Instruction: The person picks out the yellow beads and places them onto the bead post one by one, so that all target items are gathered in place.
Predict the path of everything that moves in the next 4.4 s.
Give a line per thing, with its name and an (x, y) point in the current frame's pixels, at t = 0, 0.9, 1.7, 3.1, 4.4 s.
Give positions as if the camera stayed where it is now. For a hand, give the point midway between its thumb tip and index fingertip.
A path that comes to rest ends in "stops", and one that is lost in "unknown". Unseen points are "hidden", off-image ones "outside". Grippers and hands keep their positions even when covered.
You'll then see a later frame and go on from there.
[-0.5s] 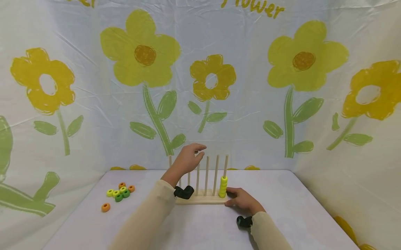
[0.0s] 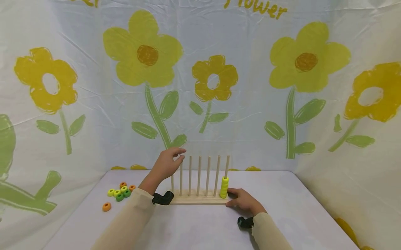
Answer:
left hand: (186, 155) (158, 166) (135, 178) (114, 188) (110, 196)

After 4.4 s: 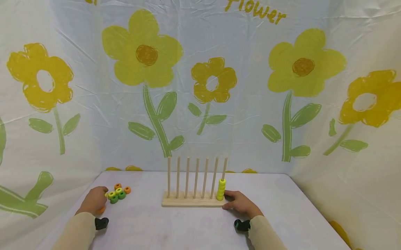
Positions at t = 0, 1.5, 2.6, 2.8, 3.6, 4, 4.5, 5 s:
yellow bead: (107, 194) (121, 185) (145, 177) (149, 175) (166, 168) (173, 165) (181, 162) (190, 159)
left hand: (104, 198) (122, 186) (147, 177) (151, 175) (165, 169) (173, 166) (182, 163) (190, 159)

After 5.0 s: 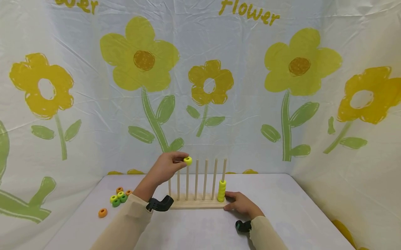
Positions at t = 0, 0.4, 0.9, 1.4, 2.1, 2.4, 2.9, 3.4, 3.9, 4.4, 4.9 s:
yellow bead: (188, 160) (195, 157) (206, 154) (213, 155) (221, 155) (223, 155) (225, 155) (226, 157) (223, 179) stops
left hand: (189, 161) (196, 158) (207, 155) (214, 155) (223, 155) (224, 155) (227, 155) (228, 157) (226, 156) (218, 155) (208, 157)

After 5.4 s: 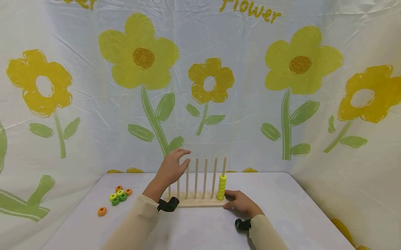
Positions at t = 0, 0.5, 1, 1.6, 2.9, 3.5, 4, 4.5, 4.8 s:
left hand: (192, 157) (177, 160) (166, 166) (152, 173) (128, 186) (118, 192) (113, 198) (113, 201) (112, 203)

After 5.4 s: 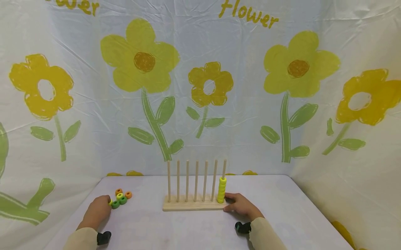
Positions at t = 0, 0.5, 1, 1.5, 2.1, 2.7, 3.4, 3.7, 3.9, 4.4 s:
yellow bead: (111, 202) (109, 204) (109, 200) (116, 194) (126, 191) (142, 187) (155, 187) (161, 186) (164, 185) (173, 182)
left hand: (107, 209) (106, 208) (109, 202) (117, 196) (127, 192) (144, 188) (157, 189) (164, 187) (167, 187) (176, 183)

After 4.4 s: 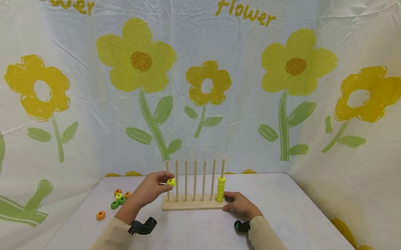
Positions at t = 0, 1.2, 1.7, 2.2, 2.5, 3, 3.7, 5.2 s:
yellow bead: (171, 182) (197, 170) (206, 166) (216, 160) (217, 159) (220, 158) (223, 157) (223, 175)
left hand: (175, 183) (199, 171) (209, 165) (218, 160) (220, 159) (222, 158) (226, 157) (219, 157)

